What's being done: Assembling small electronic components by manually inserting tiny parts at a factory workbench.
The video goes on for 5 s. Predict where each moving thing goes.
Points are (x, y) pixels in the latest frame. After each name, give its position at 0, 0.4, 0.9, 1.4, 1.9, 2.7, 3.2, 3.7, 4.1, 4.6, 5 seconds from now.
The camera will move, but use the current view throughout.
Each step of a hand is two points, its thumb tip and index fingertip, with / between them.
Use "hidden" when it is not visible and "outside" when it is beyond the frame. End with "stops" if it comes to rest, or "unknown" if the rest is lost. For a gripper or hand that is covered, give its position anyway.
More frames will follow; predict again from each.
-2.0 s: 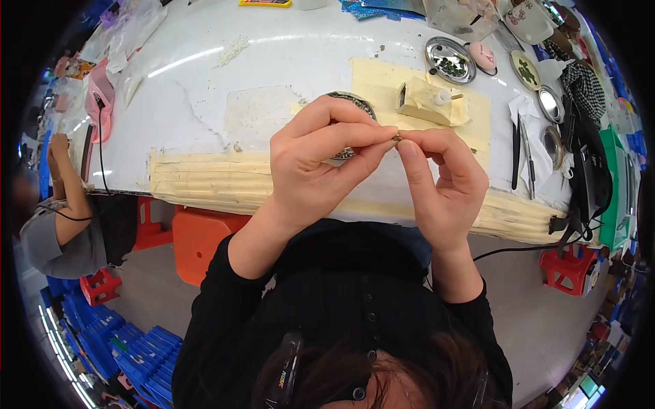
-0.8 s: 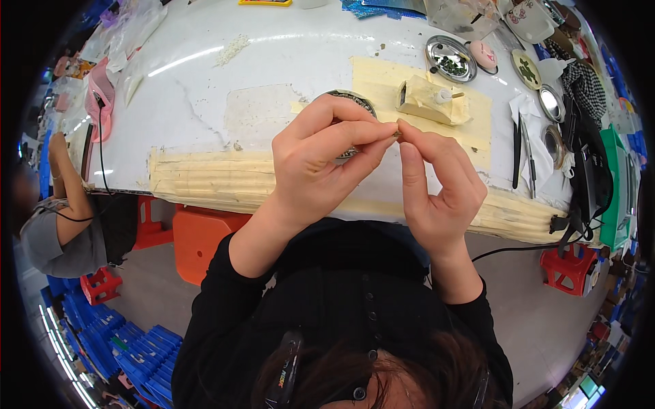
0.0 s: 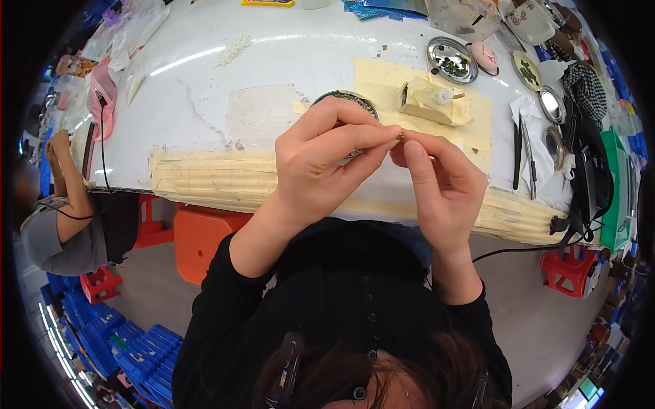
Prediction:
small brass-colored electronic component: (401, 137) (398, 136) (395, 132) (403, 145) (404, 155) (399, 144) (406, 150) (397, 154) (400, 140) (398, 147) (399, 151)
left hand: (383, 140)/(395, 127) (383, 139)/(393, 124) (383, 135)/(392, 123) (386, 145)/(397, 135) (383, 157)/(395, 146) (384, 145)/(394, 137) (388, 150)/(398, 143) (383, 159)/(389, 146) (382, 138)/(392, 128) (380, 150)/(386, 137) (381, 151)/(389, 139)
right hand: (402, 150)/(402, 130) (399, 151)/(393, 125) (390, 153)/(395, 120) (411, 145)/(397, 136) (411, 152)/(396, 152) (402, 150)/(408, 145) (416, 148)/(403, 145) (410, 148)/(389, 152) (399, 152)/(404, 143) (407, 149)/(397, 143) (404, 150)/(394, 144)

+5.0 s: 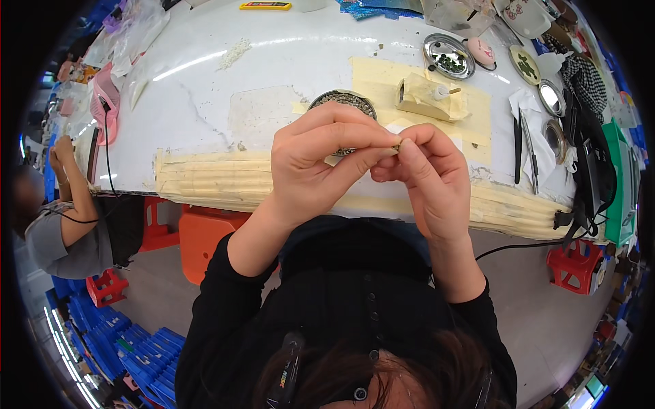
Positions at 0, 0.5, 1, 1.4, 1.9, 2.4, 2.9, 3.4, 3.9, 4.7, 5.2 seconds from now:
small brass-colored electronic component: (397, 147) (396, 140) (393, 133) (393, 132) (391, 139) (393, 136) (394, 137) (398, 141) (390, 135) (390, 133) (393, 142)
right hand: (402, 146)/(393, 141) (401, 149)/(399, 139) (404, 150)/(398, 128) (392, 147)/(394, 127) (403, 136)/(384, 138) (397, 144)/(392, 125) (393, 146)/(394, 133) (400, 150)/(400, 142) (405, 150)/(397, 132) (405, 149)/(396, 131) (408, 143)/(391, 141)

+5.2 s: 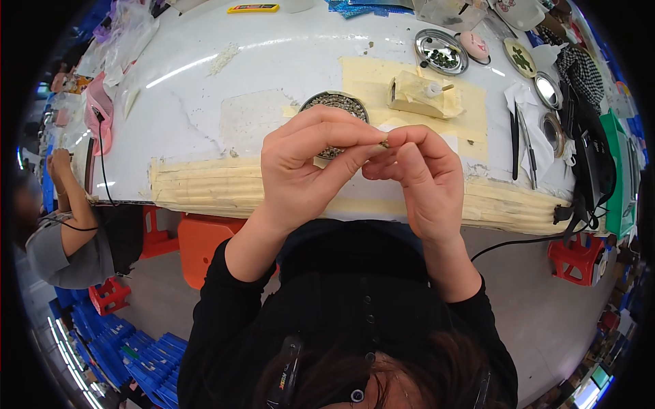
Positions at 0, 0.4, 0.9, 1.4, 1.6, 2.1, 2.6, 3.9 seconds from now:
small brass-colored electronic component: (385, 143) (386, 145) (388, 143) (384, 136) (388, 144) (382, 129) stops
left hand: (365, 147)/(374, 134) (365, 149)/(374, 136) (367, 146)/(375, 135) (366, 139)/(374, 127) (367, 147)/(376, 136) (369, 136)/(374, 124) (365, 136)/(367, 125) (362, 133)/(367, 122)
right hand: (400, 144)/(382, 142) (399, 145)/(383, 141) (395, 147)/(387, 138) (391, 150)/(392, 136) (394, 147)/(388, 141) (383, 157)/(390, 127) (385, 155)/(387, 123) (385, 159)/(384, 127)

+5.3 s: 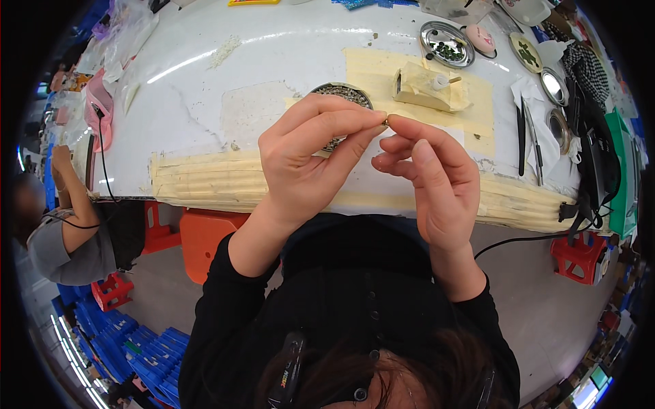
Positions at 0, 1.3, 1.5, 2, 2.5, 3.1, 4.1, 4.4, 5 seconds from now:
small brass-colored electronic component: (386, 121) (400, 164) (402, 171) (415, 180) hidden hidden (406, 180) (408, 173) (408, 168)
left hand: (368, 126)/(377, 113) (374, 169)/(386, 162) (380, 165)/(391, 159) (391, 178)/(404, 170) (377, 180)/(395, 173) (382, 181)/(399, 176) (386, 181)/(397, 176) (385, 176)/(393, 169) (393, 176)/(399, 166)
right hand: (425, 145)/(392, 120) (396, 182)/(402, 158) (397, 179)/(402, 163) (418, 180)/(415, 175) (402, 185)/(408, 170) (409, 186)/(402, 175) (412, 180)/(404, 175) (417, 175)/(404, 168) (414, 169)/(404, 163)

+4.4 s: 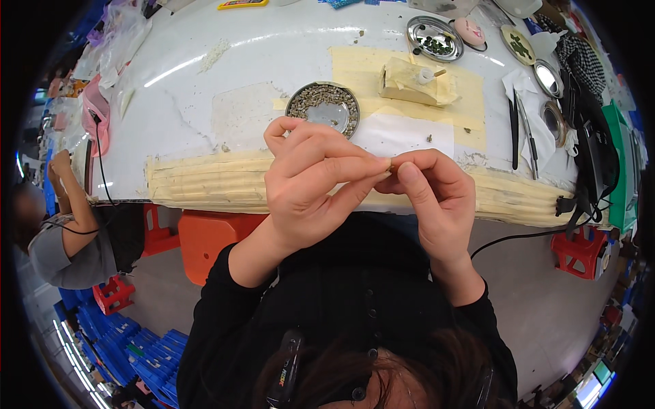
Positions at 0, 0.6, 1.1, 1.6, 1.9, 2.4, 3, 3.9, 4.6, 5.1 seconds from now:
small brass-colored electronic component: (393, 169) (394, 164) (396, 163) (405, 168) (398, 164) (403, 184) (412, 142) hidden (399, 132) (399, 132)
small brass-colored electronic component: (429, 138) (429, 138) (429, 138) (429, 138) (429, 138) (429, 138) (429, 138) (433, 154) (449, 136) hidden
left hand: (371, 173)/(377, 165) (379, 172)/(384, 162) (374, 166)/(386, 158) (383, 171)/(393, 165) (379, 167)/(389, 160) (384, 181)/(394, 176) (398, 146)/(403, 140) (422, 162)/(426, 149) (385, 134)/(394, 117) (293, 110)/(293, 94)
right hand: (402, 171)/(390, 163) (399, 165)/(390, 159) (402, 165)/(397, 158) (412, 164)/(396, 166) (413, 166)/(395, 159) (403, 177)/(397, 167) (456, 159)/(461, 155) (434, 158)/(438, 152) (456, 145)/(460, 140) (409, 137)/(412, 131)

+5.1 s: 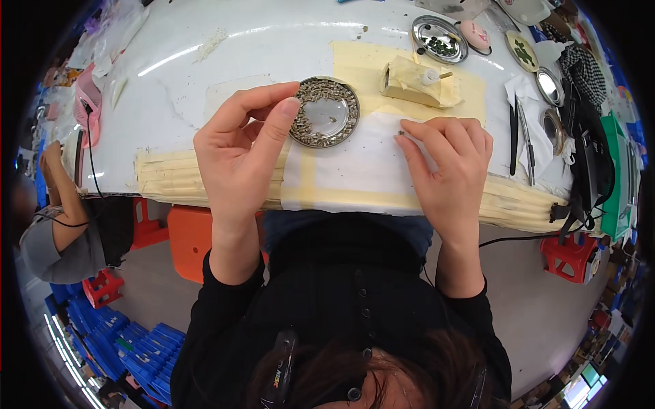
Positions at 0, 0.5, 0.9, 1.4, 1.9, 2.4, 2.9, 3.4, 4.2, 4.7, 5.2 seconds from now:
small brass-colored electronic component: (400, 132) (436, 134) (422, 140) (378, 141) (386, 142) (387, 140) (388, 139) (394, 146) (384, 137) stops
tiny metal insert: hidden (343, 121) (361, 122) (374, 140) (379, 139) (384, 139) (386, 139) (392, 145) (381, 136) stops
left hand: (293, 106)/(293, 88) (330, 121)/(330, 113) (345, 128)/(349, 113) (367, 144)/(351, 72) (374, 146)/(366, 99) (369, 147)/(375, 130) (369, 148)/(374, 132) (373, 153)/(379, 137) (369, 143)/(368, 127) (372, 145)/(375, 129) (367, 142)/(371, 125)
right hand: (409, 139)/(413, 132) (441, 140)/(450, 138) (427, 149)/(432, 140) (397, 153)/(394, 139) (396, 150)/(404, 143) (396, 151)/(401, 143) (390, 149)/(402, 134) (400, 147)/(403, 140) (402, 156)/(405, 134) (398, 157)/(396, 130) (403, 165)/(397, 133)

